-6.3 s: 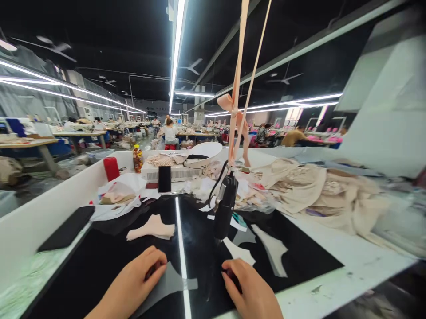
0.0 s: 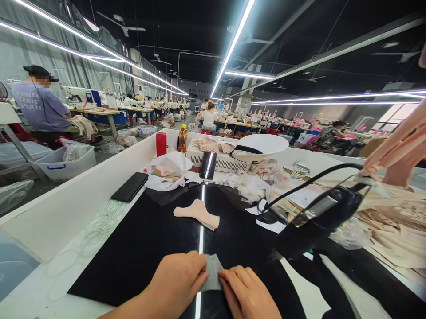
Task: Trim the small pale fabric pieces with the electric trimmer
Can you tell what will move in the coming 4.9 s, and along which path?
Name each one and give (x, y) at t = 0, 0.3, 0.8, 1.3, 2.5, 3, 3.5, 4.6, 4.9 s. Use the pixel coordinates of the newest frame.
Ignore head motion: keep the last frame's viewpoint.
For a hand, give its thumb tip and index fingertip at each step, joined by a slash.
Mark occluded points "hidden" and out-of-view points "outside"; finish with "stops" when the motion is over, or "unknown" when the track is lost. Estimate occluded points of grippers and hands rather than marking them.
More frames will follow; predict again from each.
translucent pale mesh fabric piece: (213, 272) (213, 272) (212, 272) (216, 267) (227, 287) (229, 289) (231, 296) stops
black electric trimmer: (316, 222) (316, 222) (316, 222) (316, 222) (316, 222) (312, 218) (279, 229) (270, 225) (267, 222)
left hand: (203, 272)/(200, 277) (203, 272)/(200, 277) (201, 261)/(200, 277) (214, 284)/(219, 278) (228, 307)/(220, 284) (228, 310)/(222, 287) outside/(222, 292) stops
right hand: (226, 280)/(220, 279) (224, 279)/(220, 278) (226, 279)/(220, 281) (226, 281)/(221, 282) (286, 259)/(306, 247) (282, 212)/(293, 210) (251, 225)/(263, 220) (243, 221)/(256, 218) (242, 219)/(253, 217)

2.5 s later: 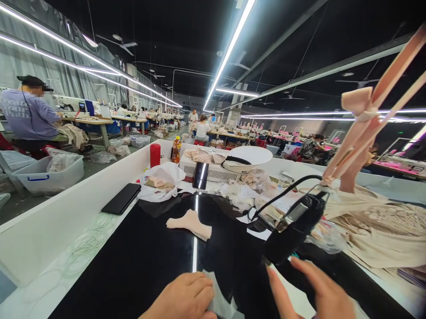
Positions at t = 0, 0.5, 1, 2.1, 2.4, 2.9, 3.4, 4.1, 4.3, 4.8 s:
translucent pale mesh fabric piece: (219, 300) (221, 300) (224, 309) (223, 309) (222, 309) (222, 307) (222, 306) (222, 295) (218, 289) (207, 290)
black electric trimmer: (296, 228) (288, 223) (262, 236) (254, 234) (252, 231) (246, 230) (303, 272) (312, 273) (305, 270) (305, 271)
left hand: outside/(213, 297) outside/(215, 300) outside/(214, 306) outside/(214, 307) outside/(213, 307) outside/(215, 304) outside/(223, 303) outside outside (238, 313)/outside
right hand: (272, 265)/(288, 251) (266, 219)/(276, 217) (238, 232)/(249, 227) (232, 229)/(244, 225) (231, 227)/(241, 225) (227, 225)/(237, 222) (274, 259)/(283, 251) (281, 261)/(292, 258) (277, 261)/(289, 259) (275, 260)/(290, 255)

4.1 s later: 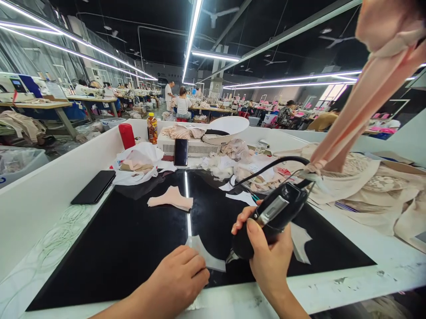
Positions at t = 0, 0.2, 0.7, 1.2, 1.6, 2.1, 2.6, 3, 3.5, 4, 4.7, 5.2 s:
translucent pale mesh fabric piece: (202, 252) (198, 248) (190, 251) (192, 248) (191, 247) (191, 247) (190, 247) (191, 244) (198, 245) (182, 259) (186, 263) (184, 266)
black electric trimmer: (270, 219) (265, 218) (265, 219) (265, 217) (265, 216) (268, 217) (262, 216) (265, 222) hidden hidden (202, 208) (201, 213)
left hand: (207, 272)/(205, 280) (215, 269)/(213, 278) (216, 261)/(215, 275) (220, 257)/(219, 265) (219, 261)/(217, 273) (216, 262)/(215, 276) (216, 262)/(214, 275) (217, 262)/(214, 273) (205, 266)/(205, 259) (165, 277)/(165, 256) (167, 274)/(167, 268) (168, 273)/(167, 271)

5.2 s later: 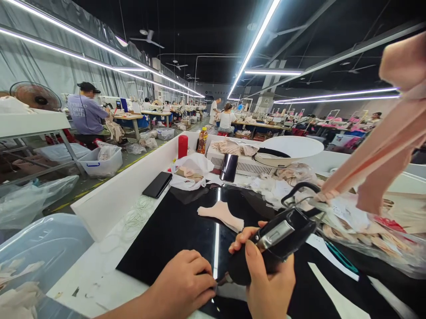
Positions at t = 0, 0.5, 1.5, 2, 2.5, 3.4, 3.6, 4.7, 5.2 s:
translucent pale mesh fabric piece: (235, 292) (236, 290) (235, 293) (237, 294) (247, 289) (249, 289) (249, 289) (231, 295) (246, 291)
black electric trimmer: (274, 242) (276, 241) (284, 248) (279, 247) (321, 238) (302, 240) (302, 240) (289, 259) (335, 252)
left hand: (217, 291)/(216, 287) (214, 308)/(218, 292) (209, 294)/(214, 286) (208, 299)/(219, 289) (231, 291)/(244, 272) outside/(253, 268) outside/(252, 270) outside/(251, 276) (232, 305)/(231, 291)
right hand: (246, 235)/(261, 229) (248, 236)/(262, 229) (250, 242)/(262, 231) (251, 242)/(262, 232) (281, 230)/(299, 226) (267, 231)/(285, 224) (268, 233)/(285, 227) (255, 253)/(270, 240) (291, 240)/(309, 234)

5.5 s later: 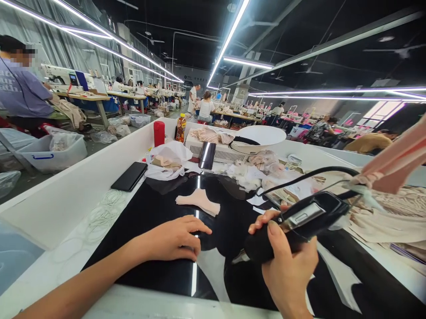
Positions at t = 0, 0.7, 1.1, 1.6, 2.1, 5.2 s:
translucent pale mesh fabric piece: (212, 267) (208, 256) (209, 257) (209, 258) (210, 257) (220, 256)
black electric trimmer: (298, 224) (271, 215) (270, 217) (268, 219) (276, 214) (297, 215)
left hand: (199, 259)/(195, 258) (211, 298)/(218, 247) (209, 298)/(222, 249) (207, 295)/(224, 249) (208, 295)/(226, 252) (213, 270)/(216, 271)
right hand: (267, 218)/(282, 211) (246, 210)/(260, 204) (244, 212)/(258, 205) (244, 212)/(255, 209) (253, 206)/(265, 205) (268, 210)/(277, 206)

